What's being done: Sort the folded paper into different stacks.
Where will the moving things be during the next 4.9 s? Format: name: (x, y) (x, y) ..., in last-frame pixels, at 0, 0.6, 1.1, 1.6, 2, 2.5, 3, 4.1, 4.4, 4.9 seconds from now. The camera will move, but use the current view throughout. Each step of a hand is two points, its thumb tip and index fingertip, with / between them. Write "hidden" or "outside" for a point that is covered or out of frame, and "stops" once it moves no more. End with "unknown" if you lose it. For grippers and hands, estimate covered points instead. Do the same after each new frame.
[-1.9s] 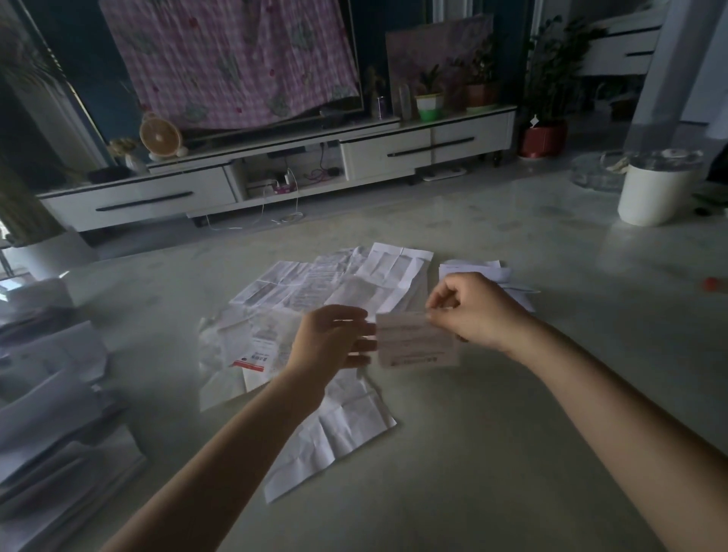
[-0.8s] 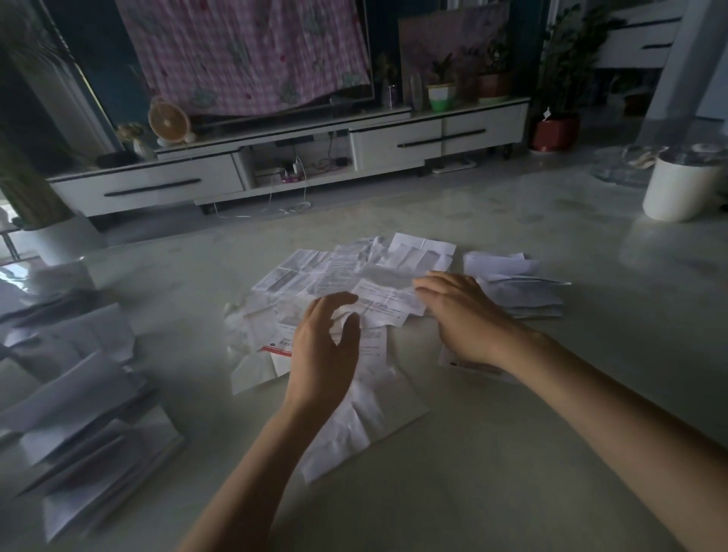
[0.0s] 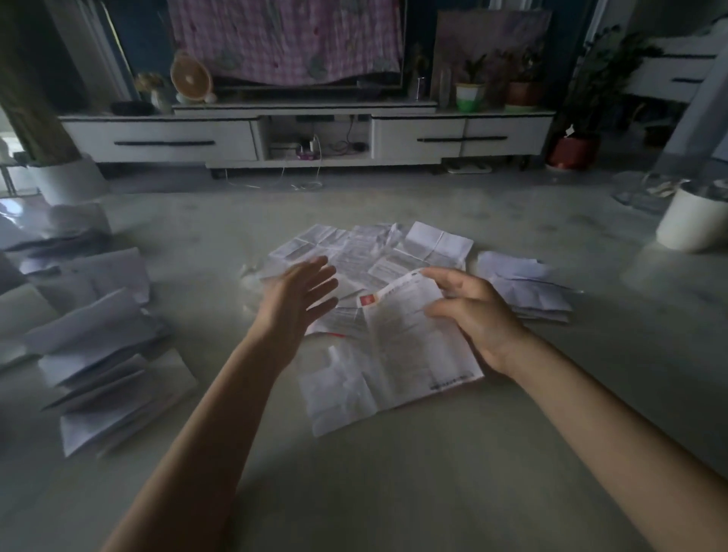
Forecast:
printed leaflet with red logo and red edge: (419, 336) (416, 361) (408, 306) (409, 310) (398, 318) (480, 341) (473, 341) (473, 341) (473, 341) hidden
densely printed white leaflet: (338, 322) (338, 322) (338, 322) (338, 322) (338, 322) (338, 322) (338, 322) (394, 278) (379, 300) (415, 294)
left hand: (319, 264)/(332, 257) (351, 284)/(357, 270) (395, 305)/(399, 294) (370, 301)/(384, 297) (381, 313)/(382, 301) (368, 306)/(380, 296) (322, 283)/(331, 271) (331, 248)/(361, 256) (358, 277)/(363, 281) (362, 258)/(389, 275)
right hand: (422, 310)/(412, 273) (399, 365)/(390, 323) (412, 278)/(408, 280) (426, 312)/(417, 305) (426, 287)/(404, 293) (510, 340)/(517, 349) (479, 313)/(479, 318) (439, 235)/(429, 213) (422, 237)/(419, 227) (411, 279)/(405, 268)

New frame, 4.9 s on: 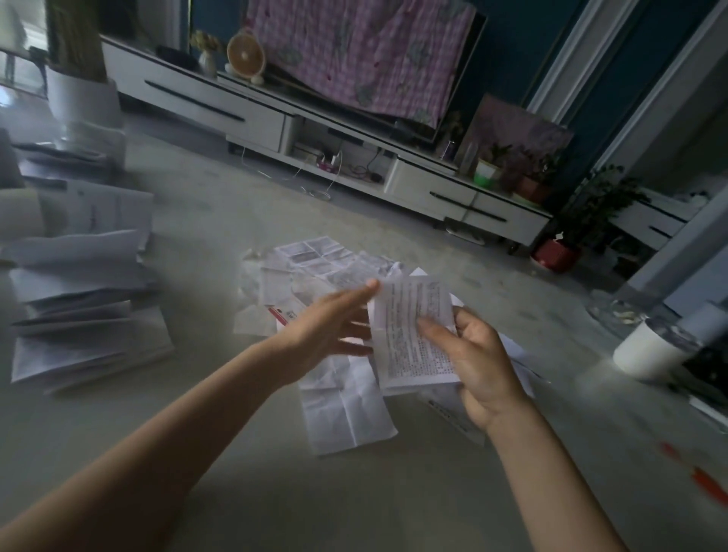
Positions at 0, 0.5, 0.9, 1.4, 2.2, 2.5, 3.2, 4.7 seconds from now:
densely printed white leaflet: (414, 335) (401, 337) (401, 333) (401, 335) (392, 406) (376, 408) (397, 352) (460, 402)
left hand: (384, 286)/(396, 309) (389, 334)/(396, 328) (384, 334)/(393, 326) (382, 331)/(392, 328) (411, 337)/(407, 324) (392, 328)/(383, 329) (377, 285)/(381, 291) (369, 330)/(380, 324)
right hand: (417, 320)/(414, 308) (420, 314)/(408, 325) (421, 326)/(405, 321) (421, 321)/(406, 320) (396, 343)/(392, 347) (381, 346)/(381, 358) (413, 350)/(408, 347) (484, 396)/(488, 385)

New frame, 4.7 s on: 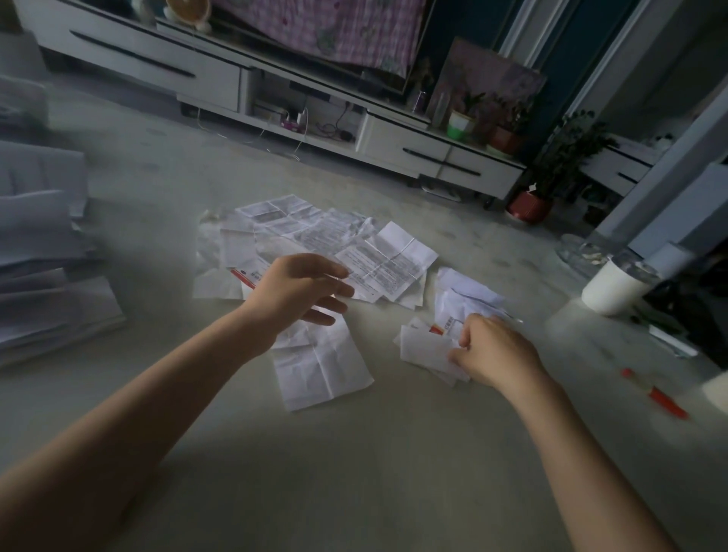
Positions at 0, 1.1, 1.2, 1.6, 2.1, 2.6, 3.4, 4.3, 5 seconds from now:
densely printed white leaflet: (432, 347) (410, 361) stops
crumpled blank white sheet: (321, 362) (295, 360) (298, 357) (356, 307) (359, 313) (350, 319) (385, 304) (446, 343) (453, 345)
white leaflet with red stripe and blank back: (248, 275) (248, 275) (248, 275) (248, 275) (248, 275) (248, 275) (248, 275) (248, 275) (287, 293)
left hand: (337, 285)/(348, 277) (300, 255)/(313, 247) (302, 255)/(315, 248) (364, 279)/(360, 297) (347, 275)/(362, 296) (351, 273)/(348, 290) (368, 309)/(378, 307) (354, 293)/(368, 296) (305, 297)/(280, 246)
right hand: (457, 342)/(461, 331) (296, 381)/(300, 325) (304, 371)/(310, 347) (366, 288)/(366, 300) (363, 292)/(353, 311) (370, 308)/(369, 327) (398, 298)/(400, 286) (454, 306)/(451, 307) (380, 312)/(374, 315)

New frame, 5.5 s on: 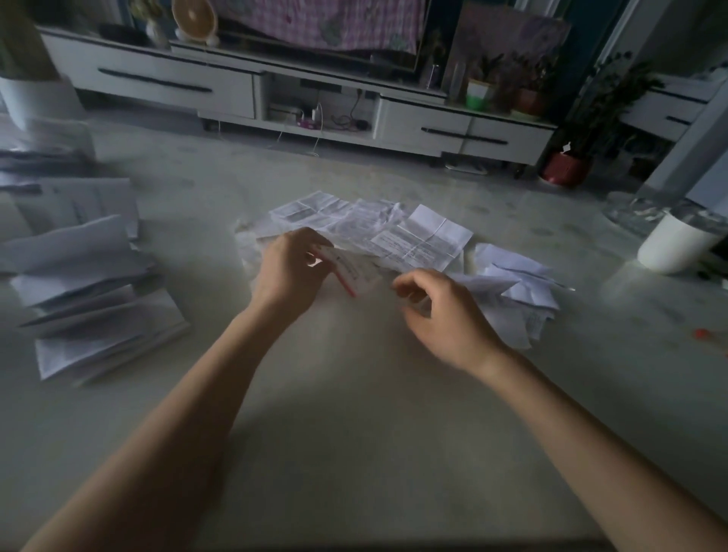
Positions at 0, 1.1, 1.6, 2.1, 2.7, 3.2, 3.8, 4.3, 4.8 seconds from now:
white leaflet with red stripe and blank back: (347, 271) (392, 295) (428, 273) (413, 304) (413, 272) (398, 280) (402, 299) (437, 309) (537, 344)
left hand: (329, 262)/(328, 247) (384, 277)/(380, 244) (383, 241)/(397, 267) (387, 281)/(390, 277) (382, 272)/(388, 262) (394, 279)/(412, 277) (401, 230)/(400, 274) (413, 297)/(417, 291) (405, 316)/(423, 313)
right hand: (399, 305)/(389, 284) (390, 275)/(386, 264) (428, 267)/(428, 250) (414, 290)/(417, 262) (425, 277)/(414, 264) (416, 281)/(413, 266) (400, 290)/(407, 281) (438, 284)/(448, 303) (546, 334)/(555, 332)

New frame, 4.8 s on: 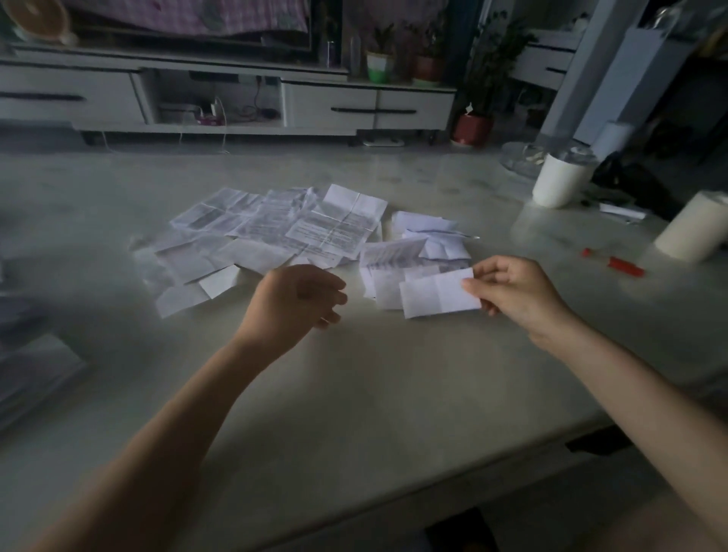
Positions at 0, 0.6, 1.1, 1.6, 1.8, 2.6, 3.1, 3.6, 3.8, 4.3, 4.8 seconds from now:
printed leaflet with barcode header: (338, 221) (338, 221) (339, 215) (275, 223) (265, 217) (304, 249) (320, 272) (323, 267) (317, 283) (313, 279) (331, 274)
left hand: (328, 296)/(343, 289) (240, 253)/(253, 239) (230, 262)/(245, 247) (242, 223)/(244, 228) (243, 197)/(273, 208) (303, 255)/(311, 250) (306, 267)/(318, 270) (289, 274)/(304, 267) (279, 259)/(296, 262) (296, 263)/(298, 269) (307, 277)/(311, 273)
right hand: (461, 282)/(468, 279) (463, 235)/(452, 233) (295, 260)/(306, 260) (284, 254)/(291, 220) (284, 262)/(282, 218) (312, 257)/(321, 242) (327, 258)/(320, 258) (334, 274)/(317, 262) (331, 279)/(314, 262) (357, 253)/(326, 244) (331, 268)/(335, 256)

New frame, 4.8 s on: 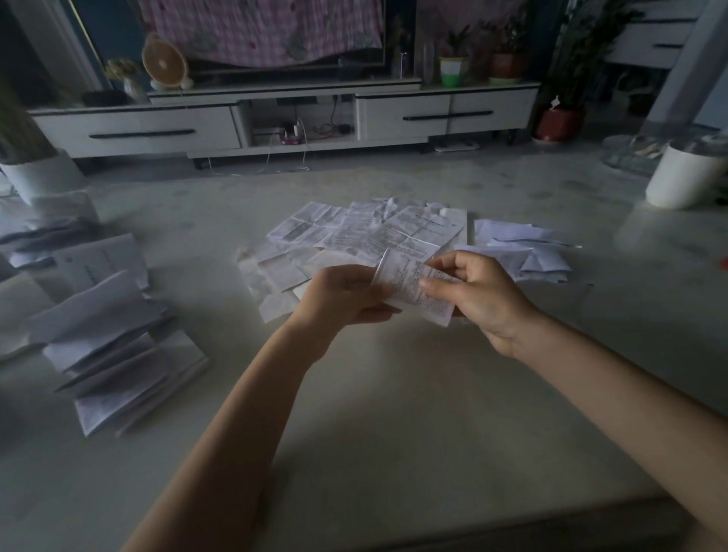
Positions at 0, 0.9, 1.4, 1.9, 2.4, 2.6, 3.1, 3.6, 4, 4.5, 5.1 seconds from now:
printed leaflet with barcode header: (416, 286) (420, 293) (423, 300) (422, 306) (417, 326) (397, 311) (402, 283) (564, 344) (561, 346) hidden hidden
creased white instruction sheet: (414, 229) (414, 229) (414, 229) (414, 229) (414, 229) (414, 229) (414, 229) (414, 229) (414, 229) (414, 229) (366, 210)
left hand: (392, 288)/(397, 285) (398, 268)/(395, 275) (408, 272)/(396, 285) (403, 269)/(402, 278) (407, 269)/(407, 278) (383, 258)/(383, 266) (373, 248)/(372, 261) (410, 284)/(414, 288) (391, 272)/(395, 269) (320, 274)/(331, 261) (320, 224)/(337, 230)
right hand: (416, 279)/(420, 268) (413, 261)/(410, 266) (413, 261)/(414, 266) (408, 265)/(412, 270) (399, 289)/(398, 289) (399, 291)/(401, 295) (429, 273)/(434, 280) (586, 320)/(588, 323) (590, 282)/(585, 289) (368, 295)/(376, 282) (372, 231)/(368, 205)

